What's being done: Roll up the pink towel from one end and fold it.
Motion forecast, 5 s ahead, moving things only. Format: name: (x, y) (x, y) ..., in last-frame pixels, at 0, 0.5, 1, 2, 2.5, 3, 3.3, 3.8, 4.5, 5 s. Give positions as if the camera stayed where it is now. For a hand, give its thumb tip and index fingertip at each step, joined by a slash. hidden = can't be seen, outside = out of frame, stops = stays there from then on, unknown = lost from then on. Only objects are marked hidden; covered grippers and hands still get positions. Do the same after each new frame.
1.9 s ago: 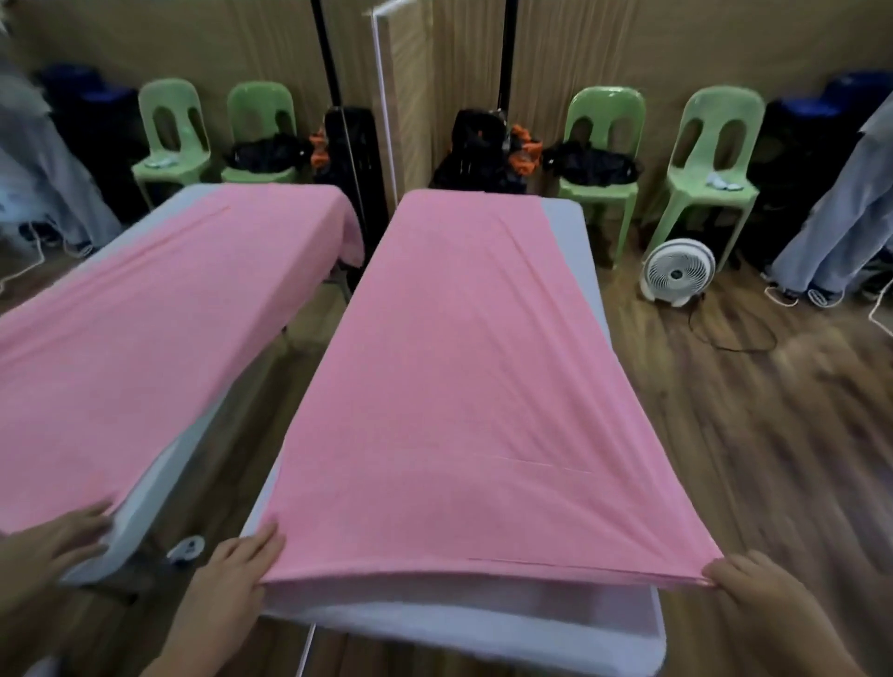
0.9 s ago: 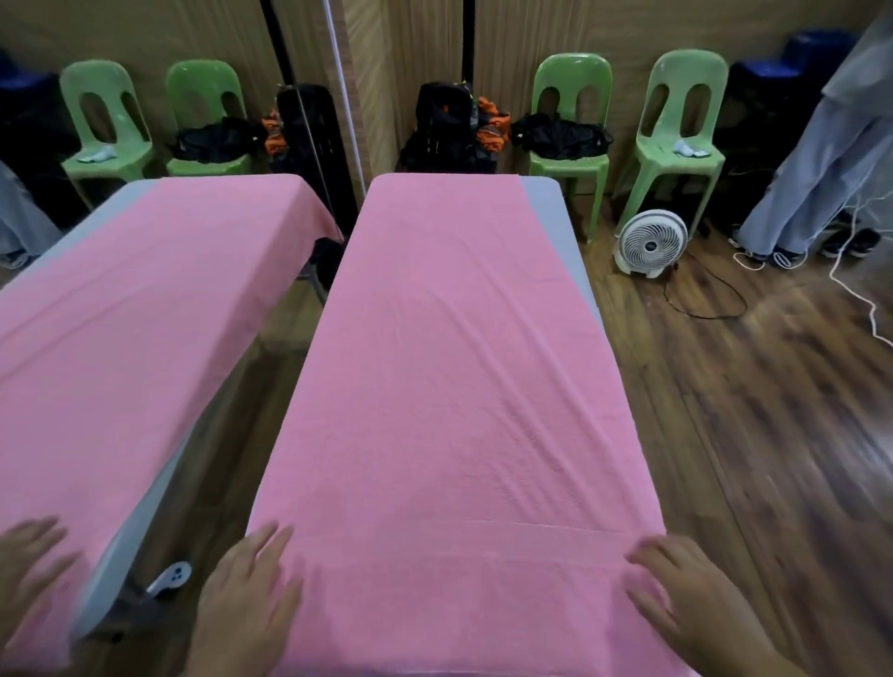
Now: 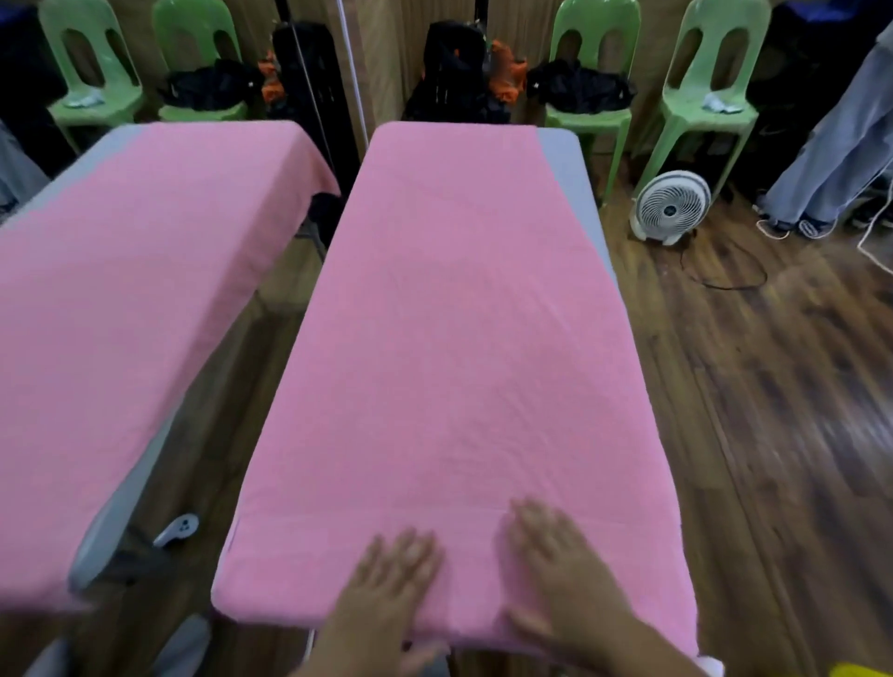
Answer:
pink towel: (458, 391) (466, 397) (455, 368) (446, 360) (463, 341) (461, 347) (450, 330) (451, 339) (448, 328) (451, 326)
left hand: (439, 638)/(432, 553) (334, 626)/(339, 586) (344, 593)/(344, 552) (245, 551)/(257, 539) (295, 522)/(306, 486) (270, 520)/(287, 515) (269, 483)/(283, 462) (271, 487)/(289, 484) (274, 481)/(293, 477) (297, 493)/(309, 457)
right hand: (514, 600)/(514, 519) (641, 646)/(635, 611) (594, 602)/(590, 557) (684, 570)/(671, 560) (643, 518)/(627, 500) (659, 517)/(643, 517) (640, 470)/(625, 456) (636, 483)/(636, 490) (623, 467)/(626, 478) (621, 477)/(606, 443)

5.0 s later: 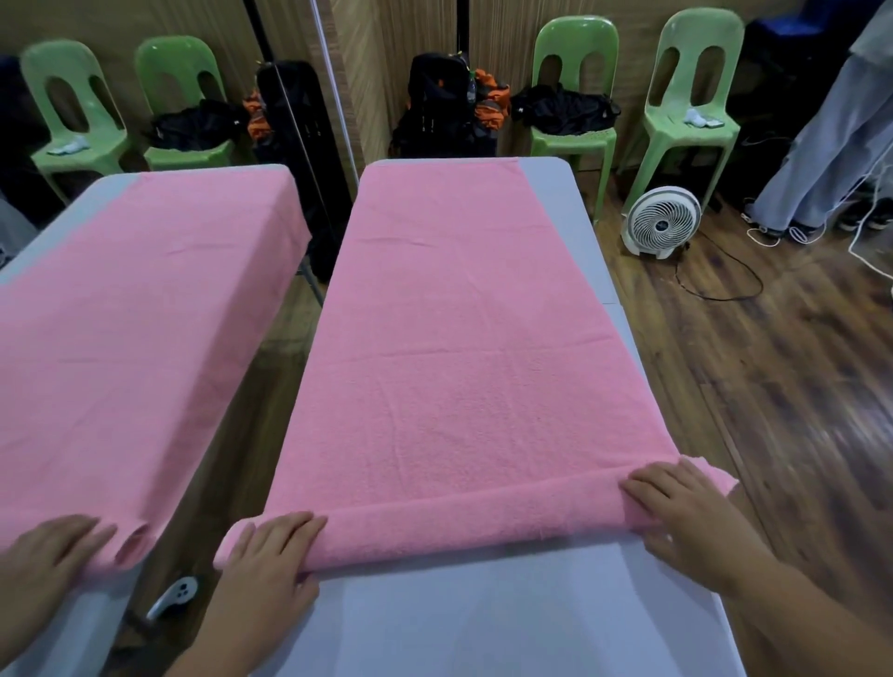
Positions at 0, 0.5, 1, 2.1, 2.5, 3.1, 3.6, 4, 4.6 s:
pink towel: (460, 384) (461, 394) (459, 398) (458, 415) (459, 383) (458, 339) (468, 330) (466, 341) (485, 344)
left hand: (305, 586)/(316, 539) (288, 536)/(300, 521) (301, 598)/(314, 572) (305, 563)/(313, 546) (334, 459)/(331, 448) (395, 343)/(369, 311) (429, 342)/(407, 307) (413, 281)/(391, 260) (468, 271)/(445, 246)
right hand: (656, 543)/(635, 503) (646, 480)/(639, 479) (661, 522)/(655, 522) (637, 473)/(640, 481) (575, 395)/(572, 383) (516, 328)/(536, 293) (551, 341)/(576, 310) (521, 288)/(534, 261) (568, 287)/(593, 264)

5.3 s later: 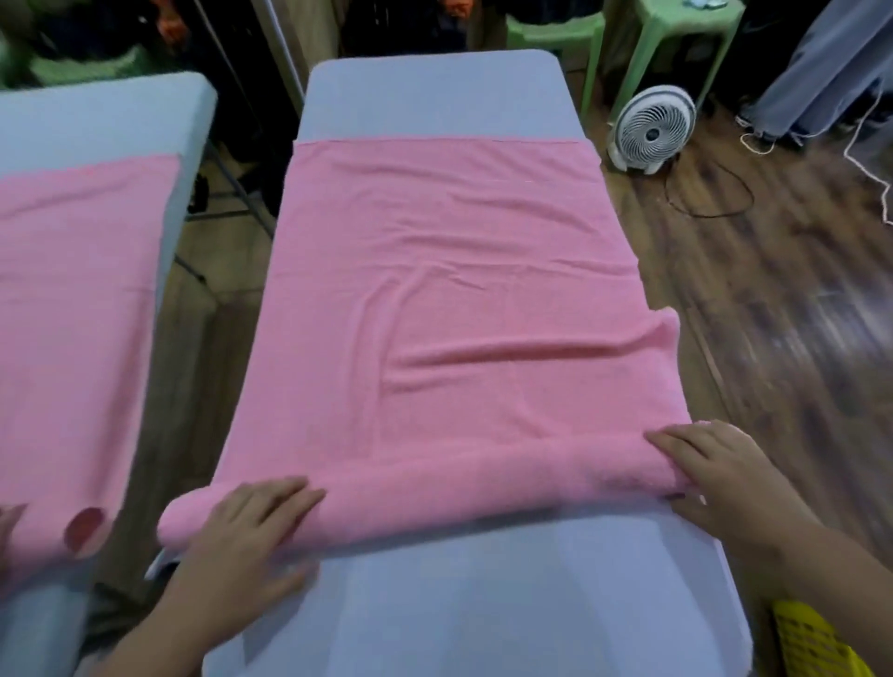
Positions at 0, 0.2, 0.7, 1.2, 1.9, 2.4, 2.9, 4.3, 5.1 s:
pink towel: (446, 349) (450, 365) (459, 404) (468, 372) (467, 373) (465, 399) (470, 393) (478, 420) (481, 441)
left hand: (304, 558)/(313, 495) (283, 563)/(297, 514) (273, 555)/(296, 536) (293, 545)/(304, 495) (296, 538)/(306, 486) (293, 471)/(299, 470) (308, 519)/(321, 480) (332, 515)/(337, 468) (326, 507)/(334, 461)
right hand: (671, 506)/(651, 448) (695, 564)/(681, 505) (721, 525)/(720, 524) (675, 541)/(672, 492) (655, 525)/(635, 468) (657, 453)/(643, 445) (653, 513)/(634, 470) (639, 504)/(611, 451) (645, 489)/(617, 444)

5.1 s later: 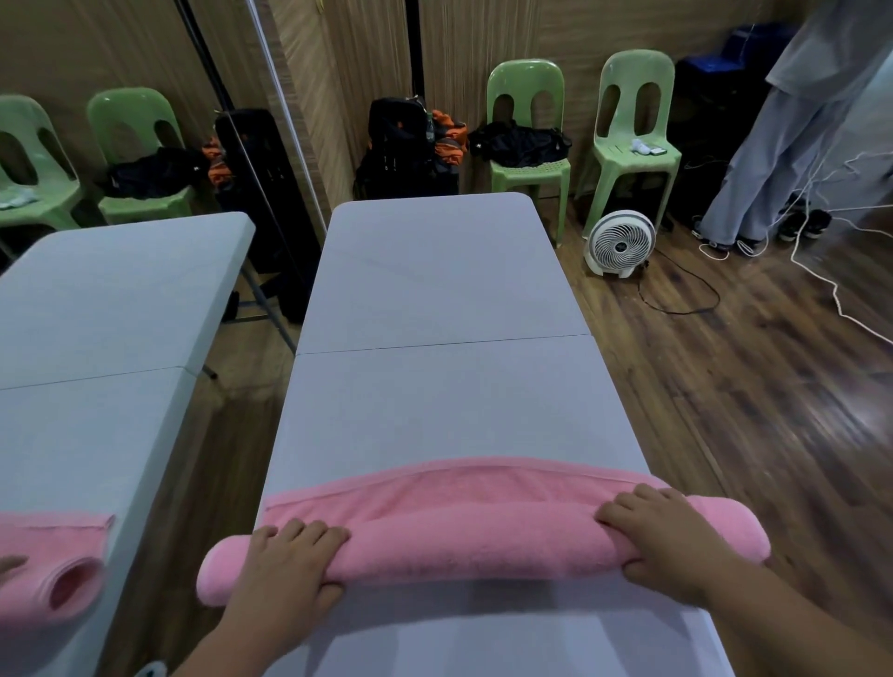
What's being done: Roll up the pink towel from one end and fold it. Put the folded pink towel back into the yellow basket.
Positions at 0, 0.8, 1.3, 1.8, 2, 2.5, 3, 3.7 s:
pink towel: (477, 530) (467, 443) (474, 515) (502, 416) (607, 401) outside outside outside
left hand: (329, 602)/(338, 554) (399, 499)/(367, 508) (422, 565)/(436, 458) (425, 451)/(422, 349) (521, 425)/(529, 313) outside outside outside
right hand: (635, 577)/(605, 531) (556, 489)/(563, 458) (519, 572)/(485, 471) (550, 458)/(534, 366) (657, 459)/(644, 351) outside outside outside

